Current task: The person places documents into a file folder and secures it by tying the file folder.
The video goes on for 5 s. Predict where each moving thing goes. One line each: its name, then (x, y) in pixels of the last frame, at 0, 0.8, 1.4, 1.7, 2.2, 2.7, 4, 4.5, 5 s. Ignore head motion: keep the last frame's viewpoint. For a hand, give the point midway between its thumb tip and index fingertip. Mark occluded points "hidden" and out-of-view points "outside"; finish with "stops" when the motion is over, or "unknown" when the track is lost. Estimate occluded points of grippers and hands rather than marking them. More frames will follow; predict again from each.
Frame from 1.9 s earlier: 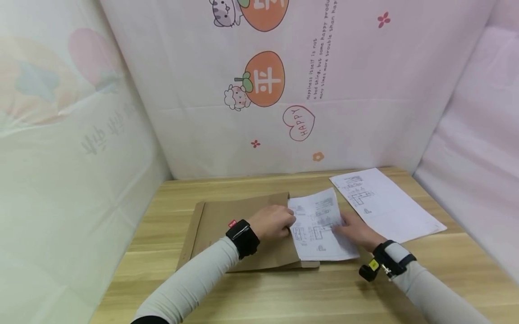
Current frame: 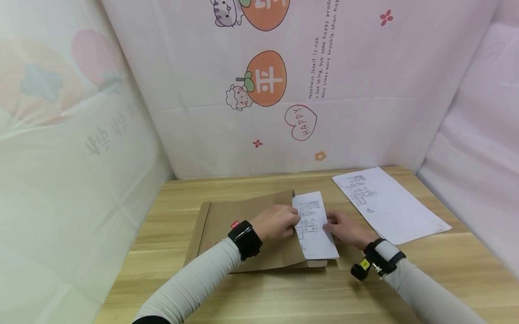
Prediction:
left hand: (294, 227) (296, 227) (301, 229) (303, 228) (305, 230) (305, 232) (310, 238) stops
right hand: (327, 223) (320, 227) (314, 229) (309, 229) (305, 230) (306, 231) (353, 206) (417, 216) (415, 214)

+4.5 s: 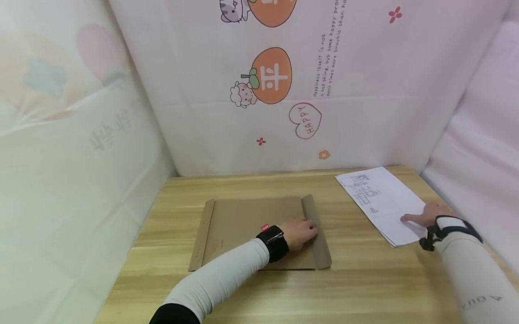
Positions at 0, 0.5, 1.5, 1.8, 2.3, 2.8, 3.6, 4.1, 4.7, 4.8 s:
white printed document: (392, 203) (392, 203) (385, 202) (378, 202) (368, 190) (350, 193) (329, 210) (328, 213) (324, 211) (323, 209)
left hand: (316, 236) (315, 237) (315, 237) (314, 237) (311, 240) (293, 203) (287, 204) (292, 211) stops
right hand: (421, 216) (419, 214) (411, 211) (406, 202) (398, 189) (379, 189) (356, 201) (354, 203) (369, 201) (375, 200)

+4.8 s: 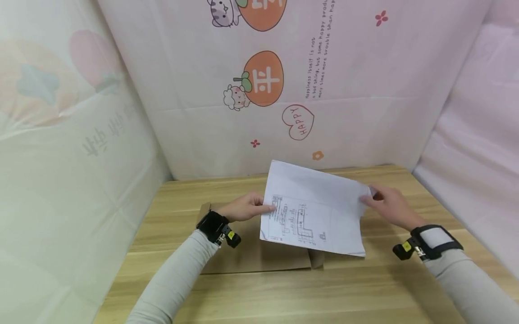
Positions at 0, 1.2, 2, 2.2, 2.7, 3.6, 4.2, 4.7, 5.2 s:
white printed document: (315, 208) (310, 199) (334, 203) (341, 204) (357, 207) (358, 210) (349, 209) (349, 213) (349, 214)
left hand: (283, 212) (276, 208) (274, 215) (284, 219) (303, 236) (298, 225) (295, 221) stops
right hand: (367, 198) (357, 205) (382, 211) (390, 211) (402, 213) (406, 212) (398, 211) (397, 216) (396, 216)

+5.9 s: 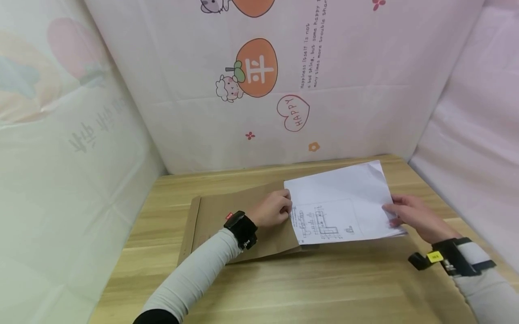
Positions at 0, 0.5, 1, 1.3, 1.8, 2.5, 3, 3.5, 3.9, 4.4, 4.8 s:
brown string-tie file folder: (247, 221) (248, 220) (249, 220) (250, 220) (250, 223) (254, 223) (258, 225) stops
white printed document: (342, 204) (329, 205) (314, 206) (309, 206) (306, 208) (308, 211) (309, 213) (308, 216) (307, 219) hidden hidden
left hand: (293, 214) (295, 213) (296, 213) (297, 213) (297, 214) (301, 215) (305, 218) (309, 219) (310, 219) (311, 220) (309, 224)
right hand: (388, 202) (375, 201) (354, 202) (344, 203) (336, 206) (326, 211) (313, 217) (308, 219) (307, 220) (302, 224) (299, 227)

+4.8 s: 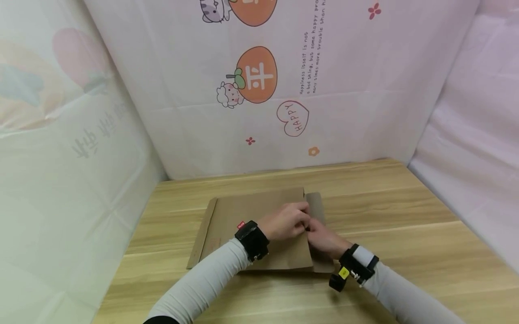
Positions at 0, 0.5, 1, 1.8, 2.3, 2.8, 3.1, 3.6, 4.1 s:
brown string-tie file folder: (261, 229) (260, 232) (257, 235) (257, 229) (263, 227) (289, 234) (287, 234) (285, 229) (286, 225)
left hand: (310, 227) (309, 229) (291, 230) (294, 226) (283, 212) (277, 231) (276, 229) (278, 217) (280, 213)
right hand: (300, 231) (300, 234) (310, 233) (298, 266) (306, 231) (302, 202) stops

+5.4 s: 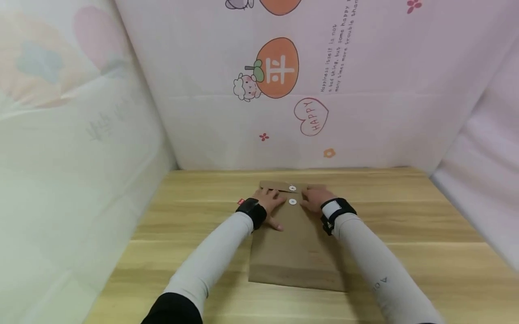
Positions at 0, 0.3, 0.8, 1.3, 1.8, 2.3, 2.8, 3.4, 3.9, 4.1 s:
right hand: (309, 201) (310, 201) (298, 195) (294, 186) (312, 190) (319, 187) (304, 204) (305, 207) stops

